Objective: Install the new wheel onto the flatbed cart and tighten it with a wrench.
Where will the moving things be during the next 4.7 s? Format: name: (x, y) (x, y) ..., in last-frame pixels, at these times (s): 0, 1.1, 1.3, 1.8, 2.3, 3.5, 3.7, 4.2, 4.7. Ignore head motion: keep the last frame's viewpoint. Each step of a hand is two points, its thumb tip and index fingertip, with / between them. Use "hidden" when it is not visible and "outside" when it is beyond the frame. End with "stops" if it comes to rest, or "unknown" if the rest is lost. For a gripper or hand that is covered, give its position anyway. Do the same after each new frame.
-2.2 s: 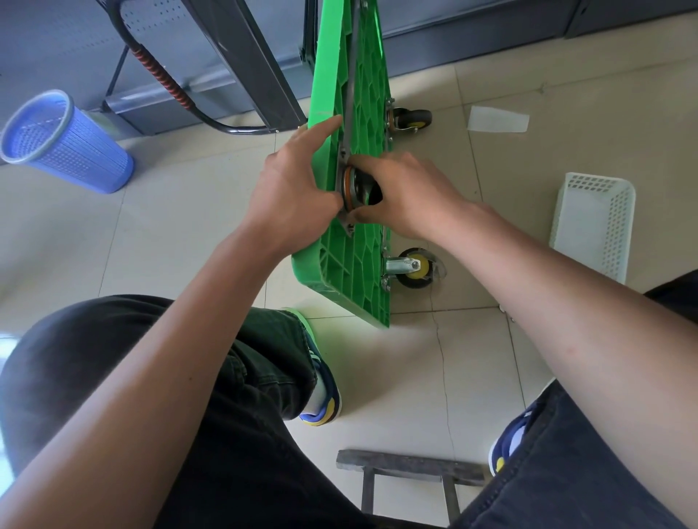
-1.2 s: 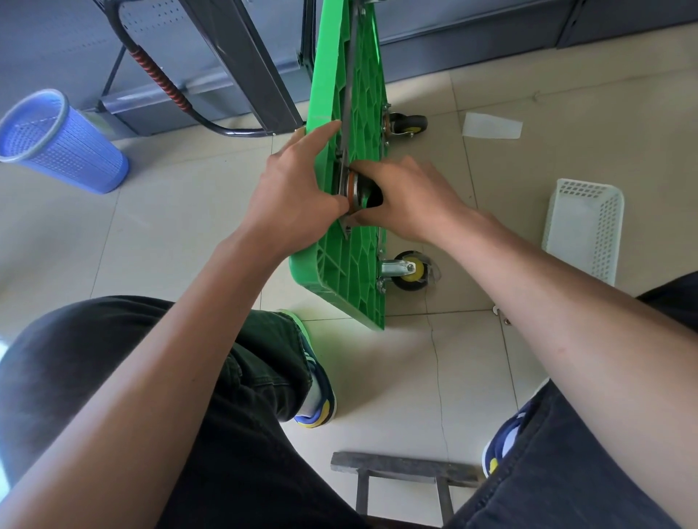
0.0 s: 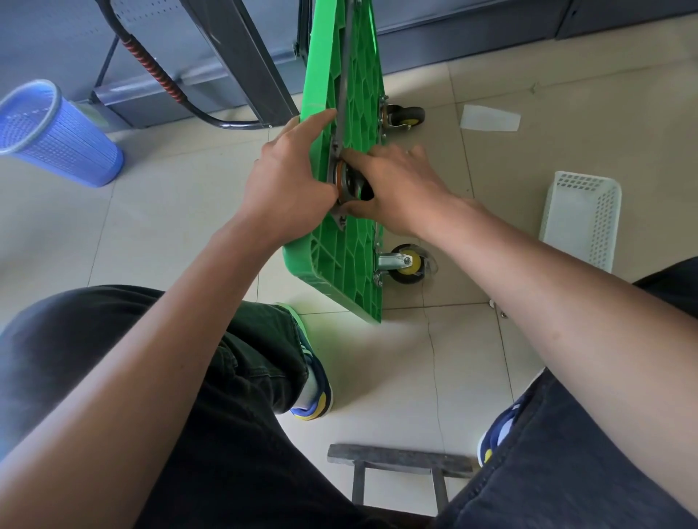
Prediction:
black and yellow swivel caster wheel: (354, 183) (355, 183) (356, 182) (358, 180) (359, 181) (368, 183) (371, 182) (394, 195) (396, 202)
left hand: (331, 189)/(331, 109) (327, 185)/(332, 107) (328, 187)/(333, 109) (331, 188)/(333, 109) (331, 188)/(335, 110) (333, 174)/(327, 108) (336, 169)/(328, 106) (382, 170)/(380, 117) (501, 262)/(508, 229)
right hand: (337, 207)/(343, 147) (340, 207)/(341, 145) (338, 208)/(342, 147) (339, 209)/(353, 156) (339, 208)/(348, 153) (352, 204)/(362, 183) (351, 205)/(362, 176) (388, 196)/(389, 165) (507, 249)/(510, 221)

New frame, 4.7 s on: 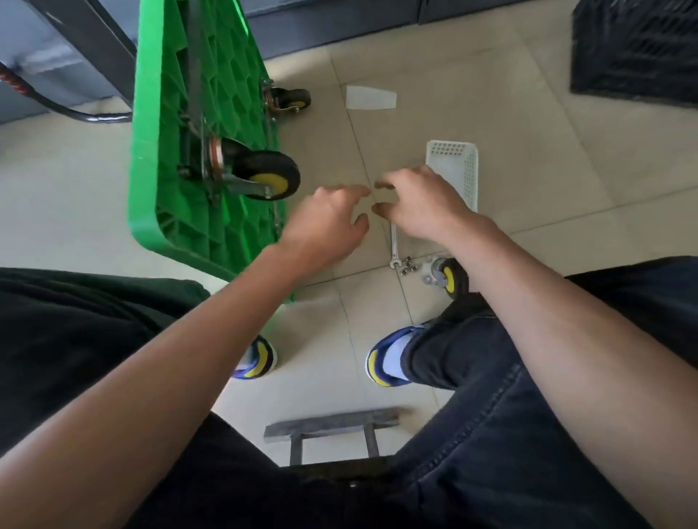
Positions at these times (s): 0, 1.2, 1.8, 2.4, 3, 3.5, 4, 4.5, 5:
small silver nut: hidden hidden (405, 260) (403, 215) (331, 153) (267, 150) (253, 143) (246, 140) (258, 126)
left hand: (363, 215)/(368, 186) (384, 258)/(384, 250) (374, 257)/(372, 247) (349, 237)/(352, 223) (288, 180)/(298, 146) (178, 117)/(183, 91) (209, 158)/(194, 105) (201, 157)/(172, 82) (178, 154)/(163, 72)
right hand: (371, 204)/(373, 180) (414, 259)/(414, 260) (411, 256)/(411, 260) (404, 220)/(401, 222) (332, 152)/(331, 152) (266, 148)/(272, 150) (254, 133)/(257, 135) (248, 136)/(249, 139) (254, 122)/(254, 126)

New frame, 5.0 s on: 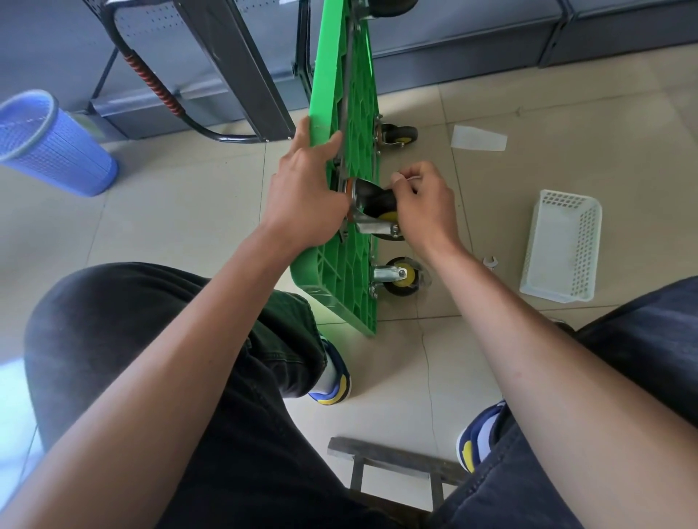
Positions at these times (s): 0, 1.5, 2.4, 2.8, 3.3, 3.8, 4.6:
black and yellow swivel caster wheel: (374, 208) (365, 203) (358, 203) (355, 203) (353, 204) (353, 206) (362, 210)
small silver nut: (401, 177) (379, 160) (342, 165) (349, 163) (357, 161) (352, 163) (343, 166)
left hand: (332, 199)/(334, 126) (327, 191)/(338, 132) (324, 198)/(338, 138) (327, 196)/(339, 133) (329, 193)/(335, 129) (321, 192)/(334, 127) (319, 193)/(332, 127)
right hand: (399, 172)/(397, 176) (381, 158)/(384, 156) (352, 159)/(351, 156) (363, 174)/(371, 166) (367, 172)/(367, 158) (353, 162)/(358, 158) (348, 166)/(344, 156)

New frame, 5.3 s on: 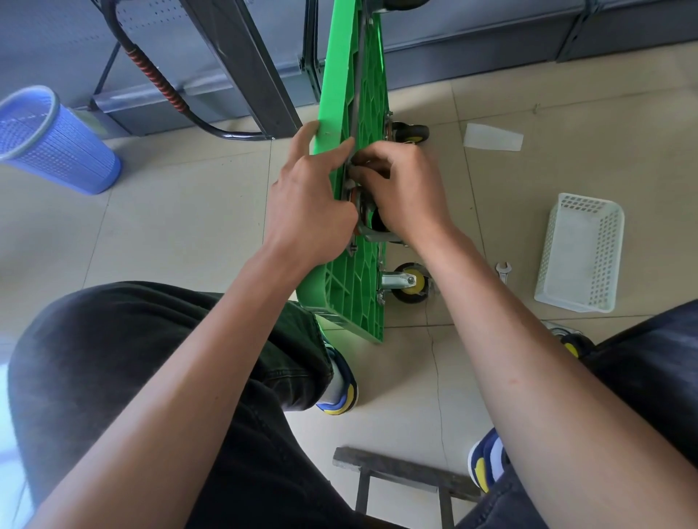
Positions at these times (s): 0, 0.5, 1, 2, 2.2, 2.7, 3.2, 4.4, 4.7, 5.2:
right hand: (355, 169)/(352, 165) (356, 164)/(352, 164) (355, 165)/(351, 165) (353, 159)/(369, 197) (359, 168)/(354, 186) (379, 164)/(361, 154) (363, 170)/(356, 179) (358, 157)/(366, 190) (358, 169)/(351, 161) (367, 159)/(360, 153)

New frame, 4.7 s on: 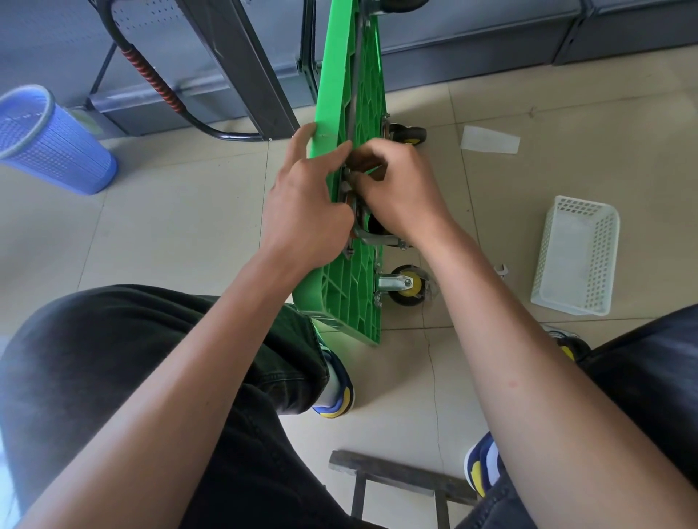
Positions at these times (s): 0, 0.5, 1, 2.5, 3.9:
black and yellow swivel caster wheel: (372, 222) (374, 221) (370, 224) (368, 225) (403, 222)
left hand: (328, 209)/(345, 140) (329, 211)/(345, 141) (325, 207)/(344, 137) (327, 208)/(339, 127) (435, 236)/(443, 207)
right hand: (354, 172)/(347, 164) (363, 163)/(357, 156) (350, 172)/(346, 167) (349, 165)/(351, 170) (488, 211)/(479, 193)

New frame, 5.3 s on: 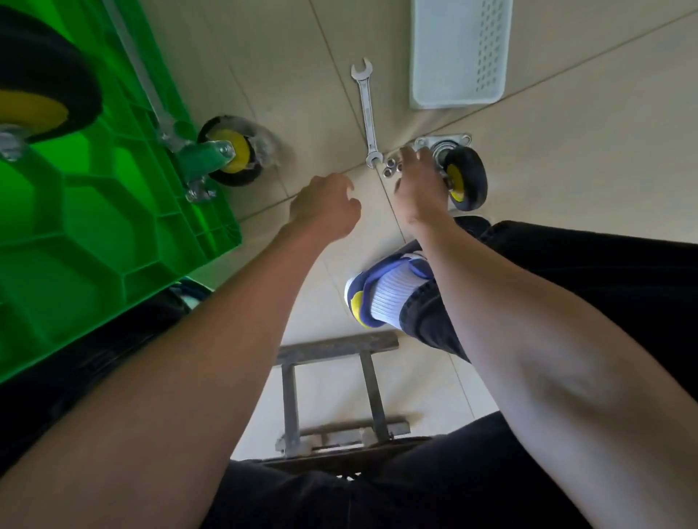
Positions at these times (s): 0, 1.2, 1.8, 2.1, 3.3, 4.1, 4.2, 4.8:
small silver nut: (399, 164) (359, 135) (12, 86) outside outside outside outside outside
left hand: (351, 198)/(350, 185) (296, 217)/(308, 184) unknown
right hand: (412, 182)/(404, 159) (370, 141)/(364, 131) (50, 112)/(12, 75) outside outside outside outside outside

